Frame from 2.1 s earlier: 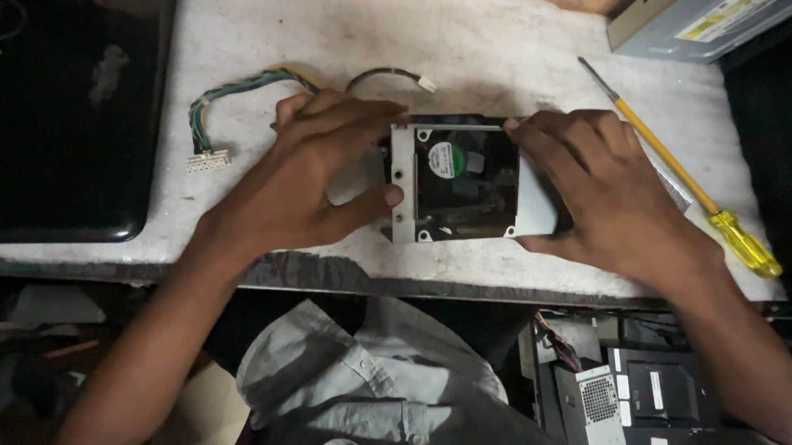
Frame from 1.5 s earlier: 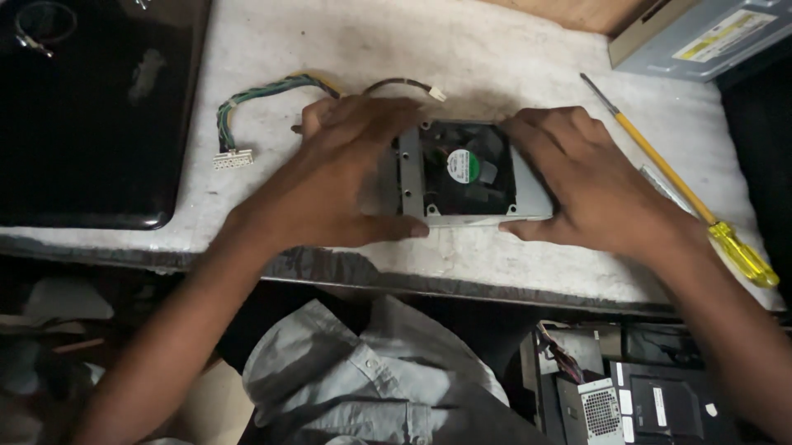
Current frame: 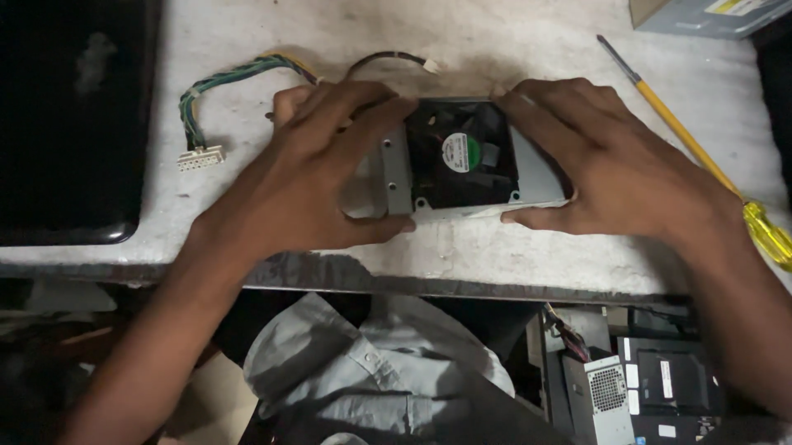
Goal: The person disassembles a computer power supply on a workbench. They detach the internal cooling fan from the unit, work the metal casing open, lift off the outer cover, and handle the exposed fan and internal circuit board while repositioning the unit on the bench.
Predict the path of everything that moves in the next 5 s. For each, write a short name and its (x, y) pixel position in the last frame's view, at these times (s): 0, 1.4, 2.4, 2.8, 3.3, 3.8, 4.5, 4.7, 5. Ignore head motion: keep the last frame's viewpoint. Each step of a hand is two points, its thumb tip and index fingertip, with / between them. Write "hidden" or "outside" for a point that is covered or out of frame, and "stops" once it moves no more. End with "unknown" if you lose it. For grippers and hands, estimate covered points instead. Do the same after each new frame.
grey metal power supply with fan and cables: (473, 158) (480, 126) (485, 96) (484, 93) (489, 115) (491, 151) (471, 198) stops
left hand: (398, 229)/(405, 106) (387, 162)/(391, 41) (402, 145)/(413, 85) (414, 144)/(411, 88) (412, 163)/(432, 66) (415, 211)/(409, 67) (398, 268)/(412, 137) (404, 279)/(410, 141) (451, 239)/(412, 159)
right hand: (516, 220)/(507, 99) (508, 200)/(533, 121) (518, 160)/(558, 98) (522, 159)/(559, 113) (529, 179)/(569, 97) (516, 230)/(532, 135) (489, 267)/(510, 158) (486, 266)/(510, 162) (473, 263)/(510, 177)

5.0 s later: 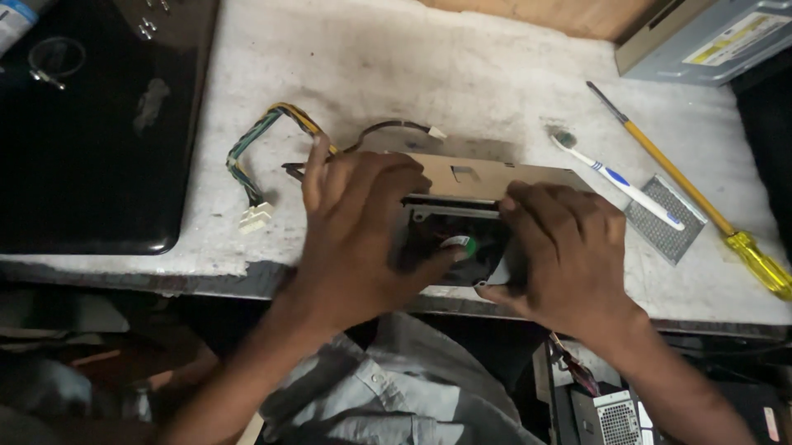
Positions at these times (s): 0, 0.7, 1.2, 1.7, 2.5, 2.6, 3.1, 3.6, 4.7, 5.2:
grey metal power supply with fan and cables: (475, 222) (478, 225) (479, 223) (481, 225) (496, 227) (498, 228) (501, 228) (501, 231) (496, 225) (497, 234)
left hand: (454, 254)/(421, 183) (442, 236)/(423, 189) (444, 234)/(423, 189) (429, 235)/(422, 195) (489, 253)/(488, 182) (493, 249)/(492, 182) (488, 241)/(489, 180) (486, 263)/(484, 198) (493, 257)/(492, 197) (465, 258)/(484, 212)
right hand: (475, 280)/(507, 202) (518, 251)/(546, 207) (510, 248)/(540, 205) (495, 245)/(528, 197) (503, 261)/(534, 209) (521, 261)/(540, 207) (531, 238)/(541, 207) (532, 244)/(542, 209) (508, 233)/(526, 212) (514, 265)/(537, 228)

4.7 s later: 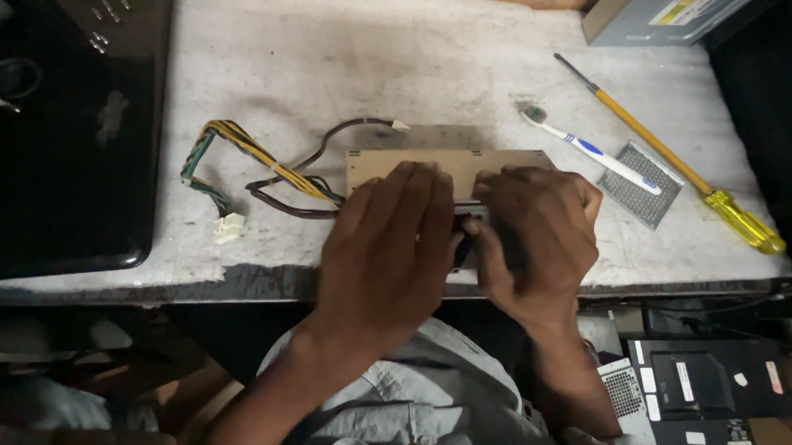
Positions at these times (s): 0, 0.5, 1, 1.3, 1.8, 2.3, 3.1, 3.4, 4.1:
grey metal power supply with fan and cables: (455, 205) (459, 215) (461, 213) (462, 215) (468, 220) (467, 216) (466, 222) (464, 218) (433, 223)
left hand: (456, 237)/(446, 177) (429, 242)/(442, 193) (431, 237)/(445, 191) (439, 247)/(451, 196) (458, 260)/(454, 205) (456, 256)/(456, 207) (431, 260)/(457, 213) (451, 254)/(462, 202) (371, 269)/(373, 219)
right hand: (470, 212)/(484, 189) (480, 243)/(498, 205) (509, 213)/(524, 167) (506, 227)/(524, 175) (496, 248)/(517, 203) (492, 255)/(519, 209) (488, 262)/(506, 229) (489, 246)/(508, 226) (494, 249)/(514, 231)

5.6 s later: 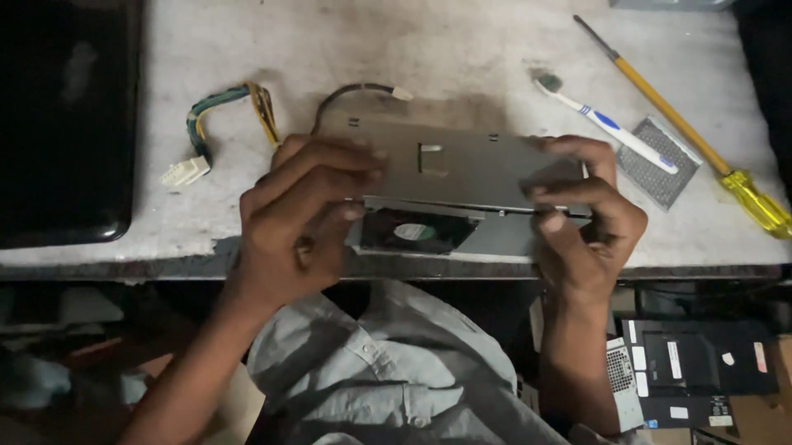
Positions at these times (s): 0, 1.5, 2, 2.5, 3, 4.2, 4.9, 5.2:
grey metal power supply with fan and cables: (460, 192) (459, 180) (459, 177) (453, 177) (450, 183) (450, 171) (464, 187) (472, 192)
left hand: (343, 204)/(362, 188) (507, 206)/(495, 168) (495, 190)/(495, 171) (509, 204)/(489, 187) (412, 256)/(411, 142) (354, 233)/(356, 118) (382, 291)/(395, 162) (385, 282)/(405, 186)
right hand: (541, 218)/(536, 203) (542, 189)/(544, 190) (535, 184)/(544, 178) (479, 246)/(534, 162) (491, 250)/(536, 163) (492, 224)/(534, 131) (505, 223)/(549, 137) (507, 229)/(557, 151)

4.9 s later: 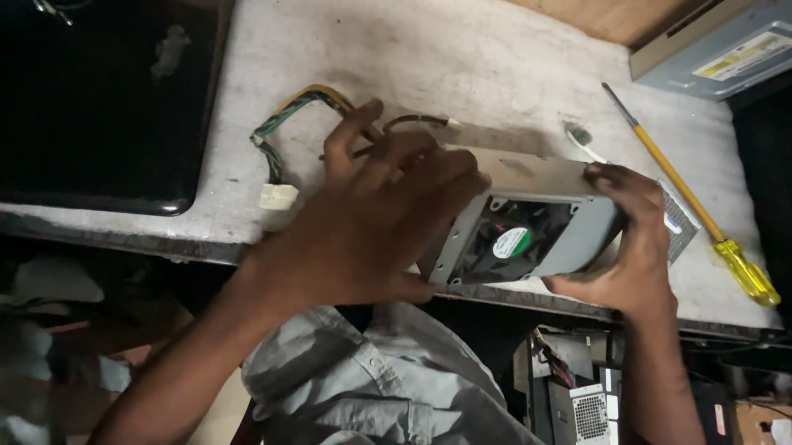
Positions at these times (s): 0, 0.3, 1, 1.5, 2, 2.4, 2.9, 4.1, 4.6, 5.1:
grey metal power supply with fan and cables: (520, 216) (526, 222) (514, 219) (508, 209) (508, 206) (508, 205) (501, 209) (484, 213) (474, 197) (485, 201)
left hand: (431, 301)/(478, 184) (433, 293)/(485, 207) (425, 295)/(462, 194) (420, 281)/(443, 163) (417, 273)/(443, 153) (419, 273)/(442, 150) (420, 275)/(440, 156) (420, 279)/(433, 165) (445, 264)/(428, 119) (489, 259)/(454, 126)
right hand: (539, 255)/(600, 184) (539, 261)/(605, 197) (534, 265)/(597, 195) (534, 259)/(591, 183) (535, 256)/(591, 173) (533, 253)/(588, 172) (468, 240)/(501, 207) (456, 223)/(497, 208) (466, 199)/(474, 167) (498, 192)/(502, 165)

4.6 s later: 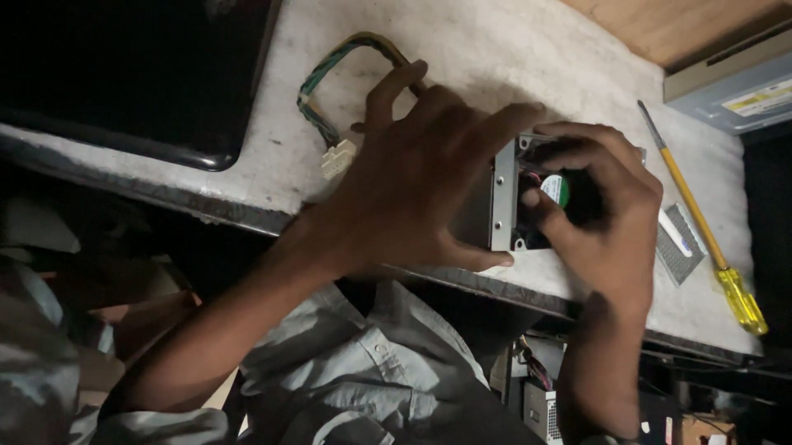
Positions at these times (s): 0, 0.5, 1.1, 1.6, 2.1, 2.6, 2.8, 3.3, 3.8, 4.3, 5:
grey metal power supply with fan and cables: (551, 195) (562, 201) (600, 215) (569, 209) (572, 209) (576, 212) (582, 214) (594, 212) (594, 223) (595, 227) (594, 231)
left hand: (503, 260)/(536, 107) (560, 261)/(574, 118) (619, 289)/(659, 151) (519, 287)/(607, 156) (477, 275)/(551, 143) (470, 281)/(527, 167) (476, 286)/(525, 172) (573, 281)/(577, 179) (629, 251)/(616, 211) (627, 257)/(632, 200) (628, 250)/(640, 200)
right hand: (533, 196)/(549, 164) (565, 193)/(574, 167) (615, 208)/(609, 173) (554, 216)/(582, 192) (524, 220)/(569, 197) (555, 257)/(653, 221) (718, 247)/(791, 214) (671, 217)/(650, 181) (657, 226)/(662, 194) (651, 235)/(649, 215) (638, 240)/(647, 222)

